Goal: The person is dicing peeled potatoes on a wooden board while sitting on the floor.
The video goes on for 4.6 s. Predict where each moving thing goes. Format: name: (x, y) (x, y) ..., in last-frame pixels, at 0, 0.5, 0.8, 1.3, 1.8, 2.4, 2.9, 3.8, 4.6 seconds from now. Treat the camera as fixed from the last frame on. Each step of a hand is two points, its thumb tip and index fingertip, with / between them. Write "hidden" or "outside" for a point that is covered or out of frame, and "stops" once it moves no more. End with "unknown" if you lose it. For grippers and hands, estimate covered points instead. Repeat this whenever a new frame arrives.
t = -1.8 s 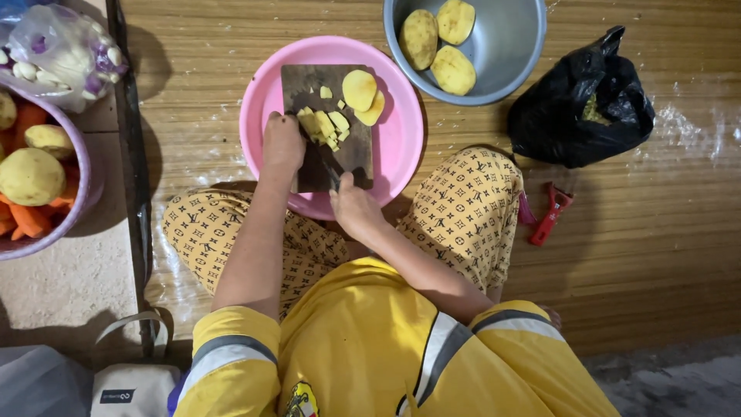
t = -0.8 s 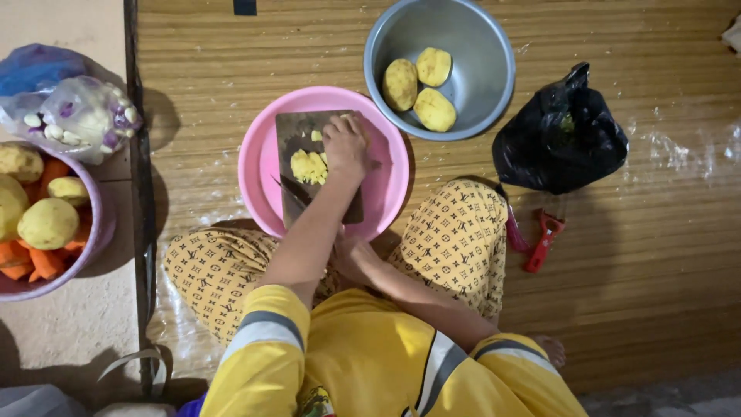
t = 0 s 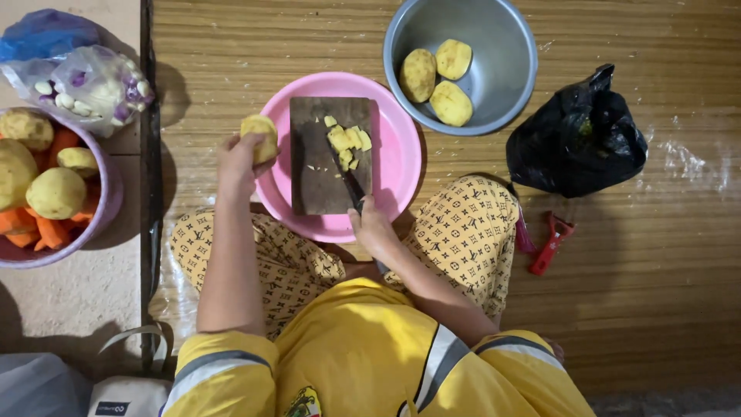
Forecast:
black-handled kitchen knife: (357, 197) (351, 183) (345, 211) (357, 203) (353, 199) (357, 198) (355, 203) (358, 214) (352, 210)
stack of peeled potato slices: (259, 138) (272, 160) (275, 159) (306, 156) (312, 155) (317, 158) (319, 159) stops
left hand: (259, 133)/(244, 137) (274, 165)/(263, 162) (278, 162)/(265, 156) (316, 169)/(287, 147) (324, 181)/(305, 144) (329, 187)/(306, 136) (313, 150)/(303, 142) (308, 140)/(299, 149) (325, 185)/(307, 142)
right hand: (345, 215)/(356, 209) (340, 193)/(351, 190) (342, 227)/(348, 223) (347, 217)/(356, 215) (344, 213)/(352, 209) (350, 213)/(359, 210) (351, 219)/(359, 217) (356, 233)/(368, 224) (349, 227)/(358, 224)

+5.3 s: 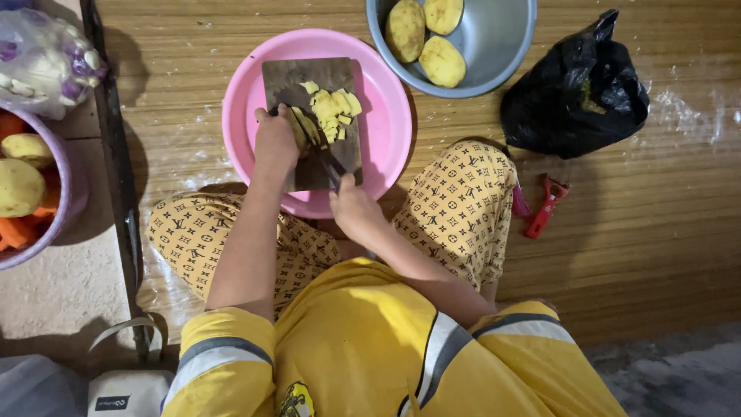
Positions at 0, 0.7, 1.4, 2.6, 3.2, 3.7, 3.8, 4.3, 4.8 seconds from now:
black-handled kitchen knife: (332, 174) (331, 183) (320, 166) (329, 182) (328, 182) (342, 196) (336, 193) (323, 187) (316, 176)
left hand: (298, 147)/(281, 107) (300, 158)/(274, 114) (302, 155)/(274, 111) (299, 154)/(277, 113) (297, 152)/(274, 115) (282, 147)/(266, 118) (283, 134)/(277, 126) (284, 133)/(283, 131) (277, 134)/(280, 131)
right hand: (331, 197)/(343, 189) (328, 204)/(337, 199) (316, 179)/(329, 174) (325, 202)/(338, 194) (327, 203)/(336, 199) (339, 215)/(348, 206) (331, 209)/(341, 201) (318, 205)/(329, 201) (312, 193)/(327, 182)

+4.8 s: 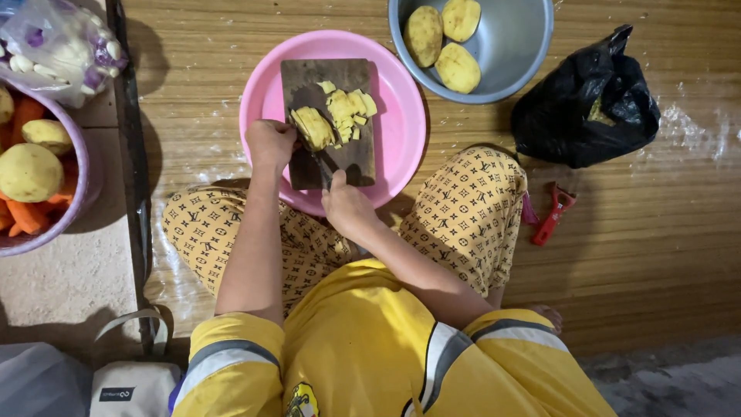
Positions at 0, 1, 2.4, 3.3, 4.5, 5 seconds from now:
black-handled kitchen knife: (328, 176) (376, 199) (364, 174) (357, 185) (351, 186) (357, 194)
left hand: (289, 133)/(291, 130) (323, 127)/(301, 133) (319, 159)/(291, 113) (315, 156)/(293, 122) stops
right hand: (324, 193)/(338, 183) (375, 215)/(380, 217) (358, 192)/(366, 183) (351, 202)/(360, 200) (345, 204)/(355, 197) (356, 218)/(366, 210)

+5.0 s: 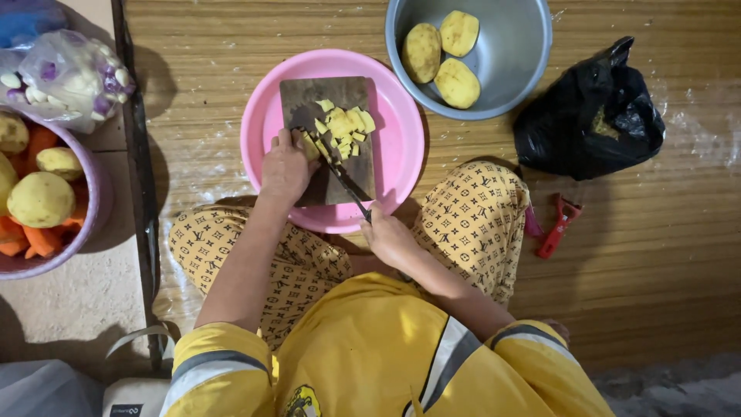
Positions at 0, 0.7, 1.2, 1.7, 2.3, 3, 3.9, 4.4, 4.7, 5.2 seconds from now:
black-handled kitchen knife: (359, 204) (350, 199) (342, 189) (359, 210) (347, 204) (347, 204) (340, 195) (355, 205) (348, 205) (346, 206)
left hand: (317, 167)/(294, 136) (316, 172)/(293, 142) (315, 171)/(293, 141) (316, 170)/(293, 139) (311, 173)/(291, 145) (310, 174)/(291, 149) (301, 165)/(289, 148) (311, 171)/(290, 143) (315, 177)/(291, 145) (307, 174)/(290, 152)
right hand: (357, 226)/(369, 219) (347, 219)/(358, 212) (340, 209)/(352, 203) (360, 233)/(369, 227) (345, 221)/(354, 216) (346, 221)/(355, 217) (339, 216)/(351, 210) (356, 226)/(365, 222) (346, 223)/(356, 217) (348, 224)/(355, 220)

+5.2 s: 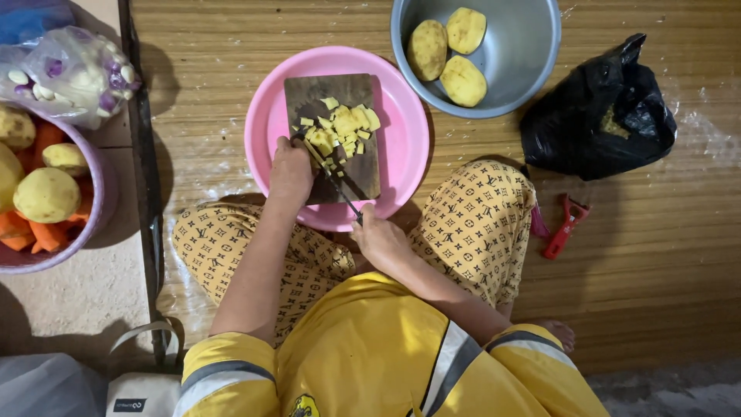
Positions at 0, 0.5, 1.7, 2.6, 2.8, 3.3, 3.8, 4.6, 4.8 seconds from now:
black-handled kitchen knife: (352, 207) (344, 196) (342, 197) (344, 205) (341, 204) (347, 210) (385, 220) (384, 229) (383, 229)
left hand: (313, 173)/(296, 150) (304, 169)/(296, 152) (301, 164)/(296, 154) (305, 166)/(299, 153) (301, 165)/(297, 154) (300, 163)/(293, 154) (303, 168)/(298, 158) (332, 193)/(329, 192) (331, 195)/(329, 193)
right hand: (354, 226)/(361, 222) (342, 213)/(353, 208) (339, 215)/(348, 212) (344, 226)/(353, 214) (342, 222)/(352, 214) (349, 228)/(361, 219) (390, 235)/(391, 215) (390, 246)/(398, 230) (388, 249)/(399, 232)

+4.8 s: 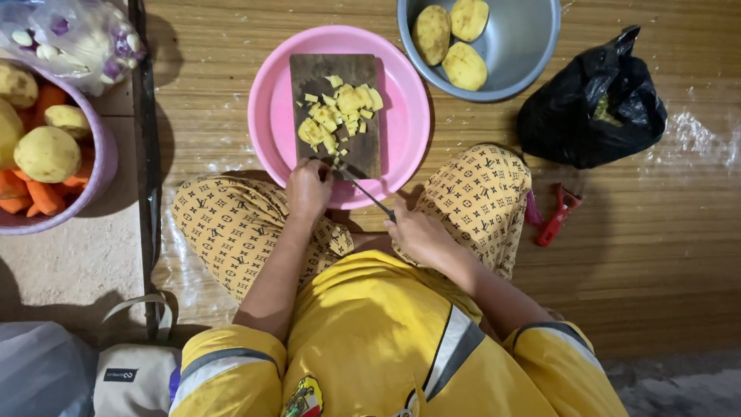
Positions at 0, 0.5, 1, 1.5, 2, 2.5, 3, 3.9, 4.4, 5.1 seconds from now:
black-handled kitchen knife: (383, 207) (384, 189) (386, 182) (416, 174) (447, 157) (460, 112) (471, 8) (476, 46) (478, 72) (431, 87)
dark wooden cutting board: (336, 117) (336, 117) (336, 117) (342, 108) outside outside outside outside outside (317, 103)
pile of diced potato: (345, 109) (345, 109) (345, 109) (344, 103) outside outside outside stops
left hand: (331, 178)/(328, 175) (323, 156)/(317, 145) (324, 140)/(336, 123) (295, 119)/(303, 124) outside/(271, 2) outside outside outside outside (277, 117)/(281, 118)
right hand: (388, 227)/(399, 212) (389, 216)/(398, 200) (399, 213)/(406, 195) (411, 199)/(422, 183) (437, 170)/(445, 163) (456, 128)/(451, 130) outside (487, 52)/(474, 60) (491, 72)/(480, 75) (435, 88)/(434, 96)

